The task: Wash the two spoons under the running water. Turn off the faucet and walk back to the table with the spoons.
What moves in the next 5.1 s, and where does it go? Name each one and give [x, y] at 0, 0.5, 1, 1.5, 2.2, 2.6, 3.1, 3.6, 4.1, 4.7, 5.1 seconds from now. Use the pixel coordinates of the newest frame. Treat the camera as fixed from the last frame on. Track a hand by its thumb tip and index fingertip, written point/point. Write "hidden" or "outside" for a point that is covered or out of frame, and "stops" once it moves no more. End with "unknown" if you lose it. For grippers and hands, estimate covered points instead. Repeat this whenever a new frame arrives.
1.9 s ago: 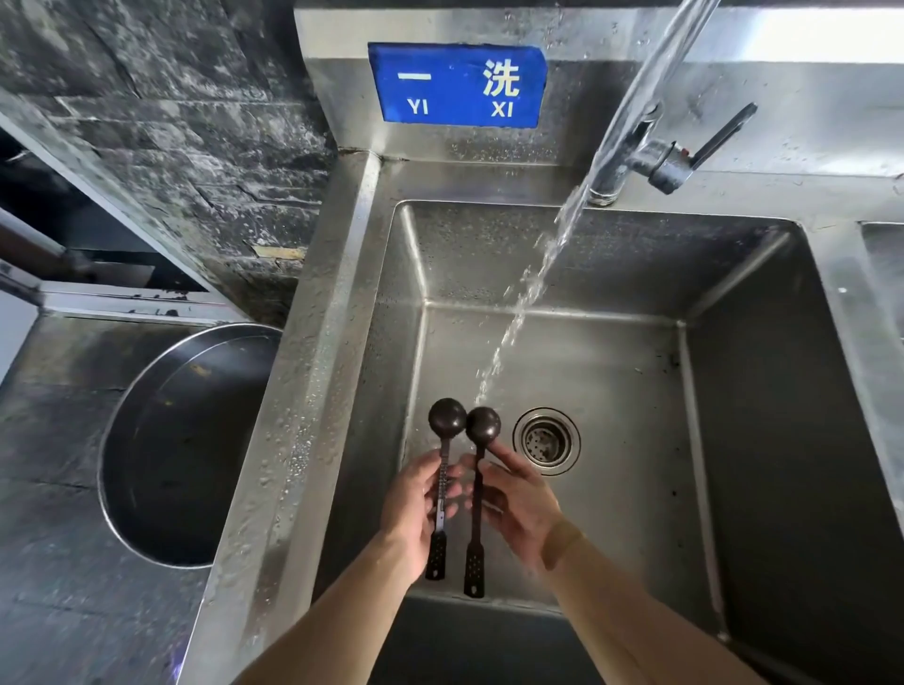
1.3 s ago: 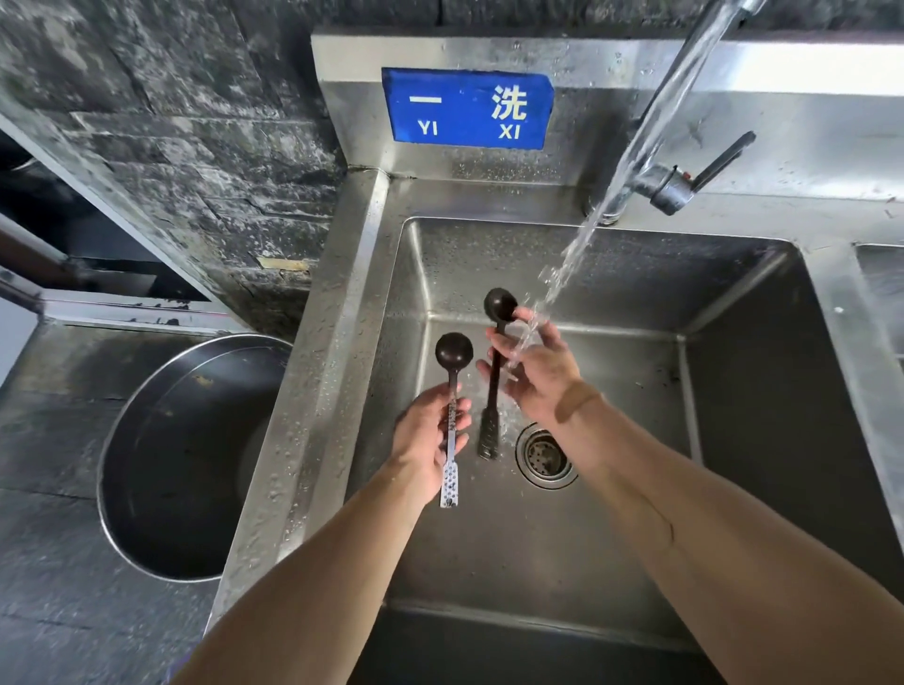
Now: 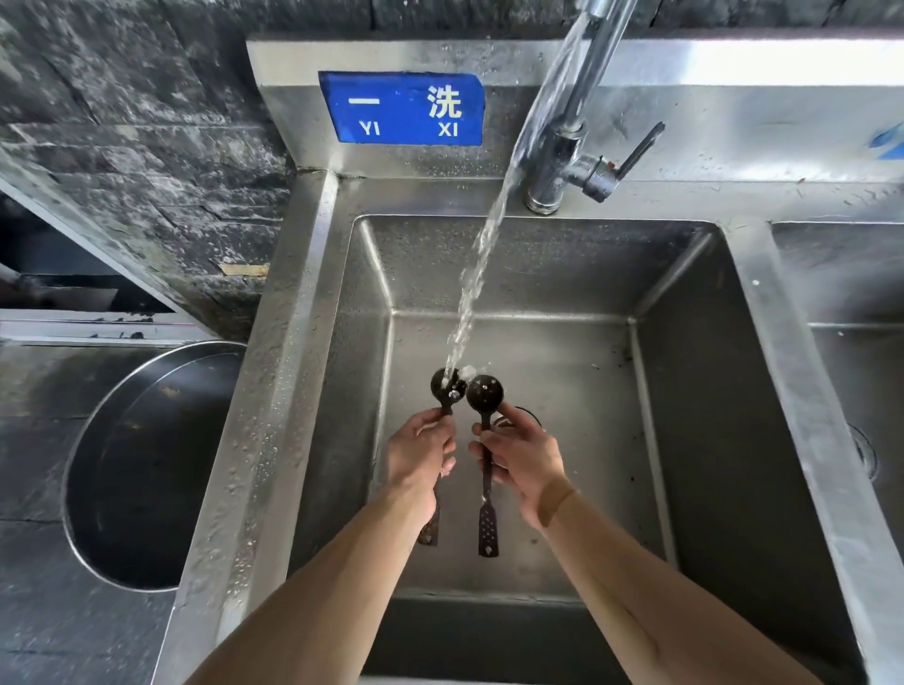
dark brown long-handled spoon: [439, 449] [422, 474] [482, 495] [581, 472] [600, 434] [589, 418] [579, 410] [581, 407] [625, 415] [667, 422] [847, 538]
dark brown long-handled spoon: [487, 463] [529, 471] [525, 499] [594, 468] [607, 427] [593, 410] [583, 402] [586, 398] [631, 403] [738, 438] outside
left hand: [450, 425]/[449, 413] [417, 490]/[423, 491] [487, 464]/[491, 463] [593, 457]/[599, 445] [611, 413]/[614, 404] [600, 395]/[595, 389] [590, 387]/[587, 381] [594, 380]/[592, 373] [640, 387]/[639, 379] [712, 394]/[695, 377] [901, 519]/outside
right hand: [481, 438]/[493, 400] [544, 492]/[527, 467] [523, 468]/[528, 458] [609, 445]/[605, 427] [672, 287]/[671, 283] [636, 166]/[634, 157] [625, 169]/[634, 127] [649, 227]/[655, 132] [656, 366]/[636, 358] [746, 405]/[747, 381] outside

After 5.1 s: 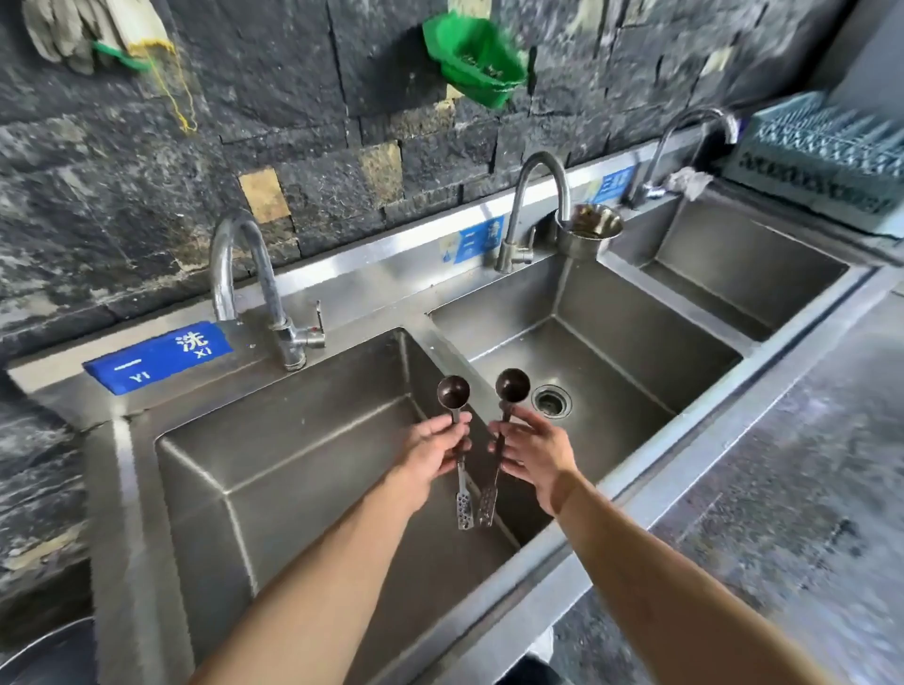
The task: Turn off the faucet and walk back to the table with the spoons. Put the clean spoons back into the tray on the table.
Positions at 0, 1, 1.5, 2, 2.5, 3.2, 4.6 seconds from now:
dark brown long-handled spoon: [459, 451] outside outside outside hidden hidden hidden
dark brown long-handled spoon: [500, 445] outside hidden hidden hidden hidden hidden
left hand: [467, 431]/[473, 418] outside outside unknown
right hand: [503, 431]/[501, 408] outside unknown

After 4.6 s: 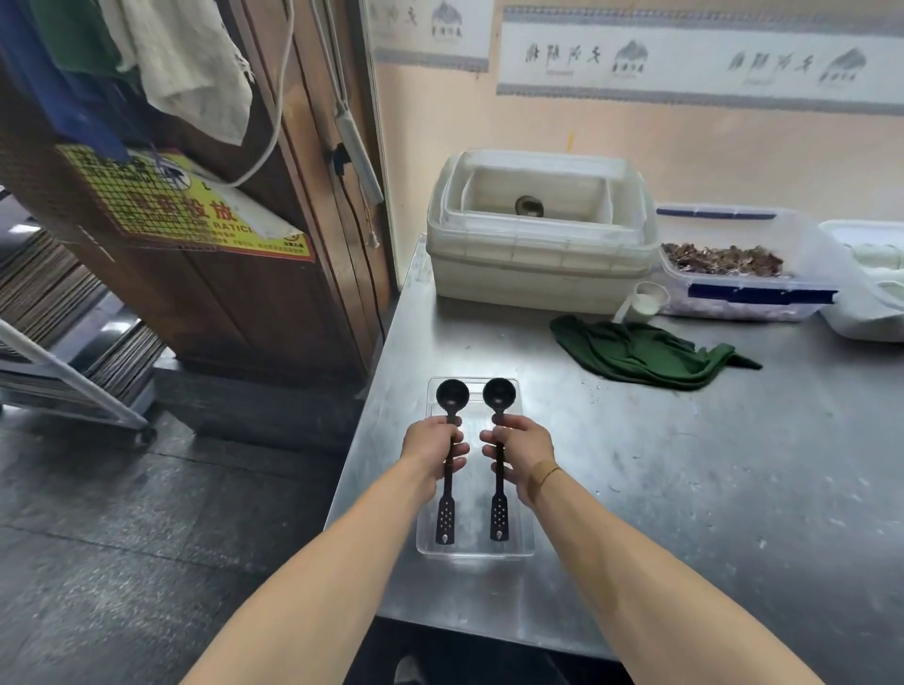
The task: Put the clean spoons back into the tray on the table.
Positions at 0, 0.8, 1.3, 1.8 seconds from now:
dark brown long-handled spoon: [449, 460] [456, 467] [463, 475] [462, 474]
dark brown long-handled spoon: [499, 459] [486, 467] stops
left hand: [452, 435]/[462, 424] [448, 414]/[466, 429] [456, 425]/[461, 442] [459, 423]/[466, 446]
right hand: [499, 437]/[493, 421] [492, 425]/[476, 439] stops

